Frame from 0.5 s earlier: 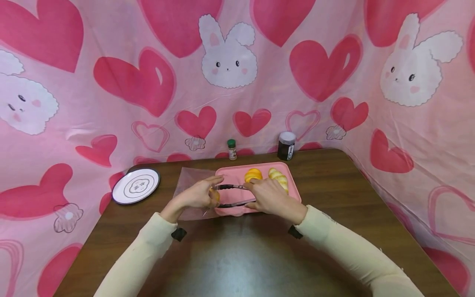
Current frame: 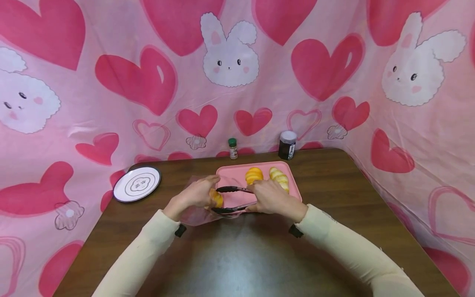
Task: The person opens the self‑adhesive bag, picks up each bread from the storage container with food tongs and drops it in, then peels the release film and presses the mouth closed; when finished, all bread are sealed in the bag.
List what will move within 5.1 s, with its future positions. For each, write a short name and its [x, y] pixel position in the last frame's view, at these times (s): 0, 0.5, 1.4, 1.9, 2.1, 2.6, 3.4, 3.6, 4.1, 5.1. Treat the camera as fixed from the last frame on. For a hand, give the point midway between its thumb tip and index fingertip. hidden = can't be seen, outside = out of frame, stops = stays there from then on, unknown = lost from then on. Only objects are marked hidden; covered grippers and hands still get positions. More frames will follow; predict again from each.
metal tongs with black tips: [236, 199] [236, 197] [234, 192] [235, 196] [235, 197] [234, 198] [234, 194] [234, 193] [235, 194] [241, 190]
clear self-adhesive plastic bag: [197, 203] [196, 204] [200, 194] [202, 203] [201, 204] [199, 198] [204, 196] [206, 196] [206, 198] [199, 204]
small golden croissant: [215, 199] [215, 196] [214, 192] [216, 196] [216, 196] [217, 195] [202, 186] [204, 186] [201, 188] [201, 203]
left hand: [217, 193] [216, 192] [225, 190] [224, 192] [220, 192] [223, 192] [233, 192] [236, 192] [234, 190] [221, 187]

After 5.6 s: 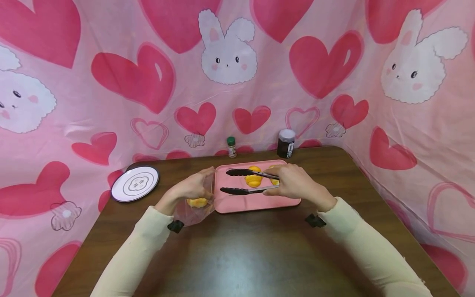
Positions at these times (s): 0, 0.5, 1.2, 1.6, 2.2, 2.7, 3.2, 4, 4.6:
metal tongs with black tips: [252, 181] [267, 172] [270, 178] [270, 177] [269, 181] [271, 181] [271, 178] [271, 170] [256, 183]
round orange striped bread: [253, 176] [253, 176] [253, 175] [252, 174] [251, 176] [253, 176] [251, 173] [242, 158] [225, 179]
right hand: [264, 185] [280, 175] [280, 185] [281, 184] [279, 186] [281, 187] [281, 184] [283, 175] [271, 186]

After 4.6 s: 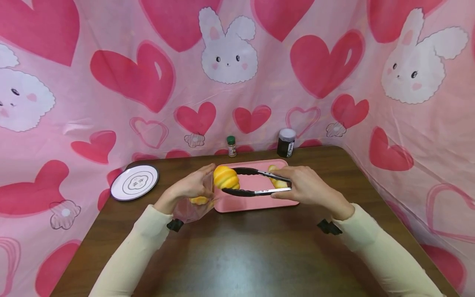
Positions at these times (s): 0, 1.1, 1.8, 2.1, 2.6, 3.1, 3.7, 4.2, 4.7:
metal tongs with black tips: [257, 182] [255, 191] [251, 190] [249, 192] [247, 194] [247, 194] [244, 193] [240, 192] [238, 194]
round orange striped bread: [226, 178] [227, 189] [226, 190] [225, 192] [224, 197] [224, 197] [222, 195] [219, 193] [218, 194]
left hand: [214, 181] [217, 185] [215, 182] [214, 183] [214, 185] [218, 185] [221, 186] [222, 187] [226, 189]
right hand: [272, 185] [268, 194] [264, 195] [263, 195] [261, 195] [260, 196] [256, 195] [252, 197] [248, 199]

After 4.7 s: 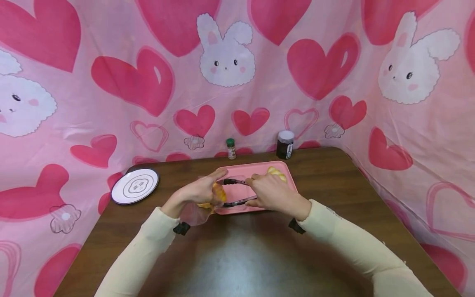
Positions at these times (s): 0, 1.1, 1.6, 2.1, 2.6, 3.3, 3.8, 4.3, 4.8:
metal tongs with black tips: [237, 192] [236, 190] [236, 187] [242, 186] [253, 178] [286, 178] [291, 182] [287, 179] [295, 186]
round orange striped bread: [217, 193] [215, 191] [215, 188] [214, 187] [212, 186] stops
left hand: [225, 187] [226, 185] [224, 183] [220, 183] [216, 182] [210, 177] stops
right hand: [247, 197] [245, 196] [244, 192] [252, 190] [266, 182] [297, 184] [303, 190] [298, 184] [308, 192]

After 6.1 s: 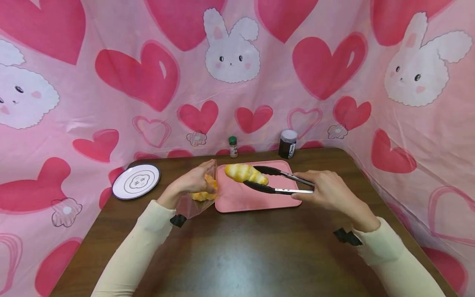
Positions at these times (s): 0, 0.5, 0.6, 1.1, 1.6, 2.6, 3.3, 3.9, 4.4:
metal tongs with black tips: [279, 181] [271, 186] [270, 185] [264, 184] [260, 185] [248, 188] [248, 190] [246, 188] [251, 189]
long pale yellow striped bread: [246, 174] [240, 183] [240, 183] [235, 183] [234, 185] [226, 189] [225, 194] [222, 194] [221, 197]
right hand: [294, 187] [288, 191] [286, 191] [277, 189] [273, 190] [259, 192] [260, 193] [258, 191] [264, 192]

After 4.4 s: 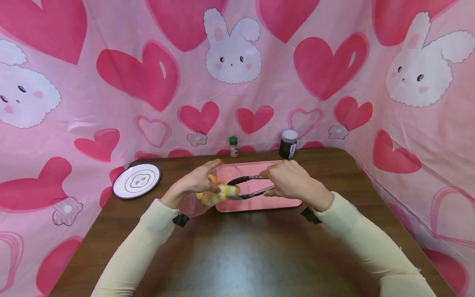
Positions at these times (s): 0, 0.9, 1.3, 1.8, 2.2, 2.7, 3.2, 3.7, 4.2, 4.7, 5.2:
metal tongs with black tips: [251, 186] [245, 186] [248, 187] [245, 187] [243, 185] [242, 186] [245, 184] [247, 185] [245, 185] [244, 184] [258, 176]
long pale yellow striped bread: [220, 194] [213, 194] [215, 195] [211, 194] [213, 190] [212, 191] [210, 191] [211, 190] [212, 189] [209, 191] [209, 194]
right hand: [264, 189] [257, 191] [260, 191] [257, 192] [257, 192] [256, 193] [255, 188] [257, 189] [256, 190] [255, 187] [273, 180]

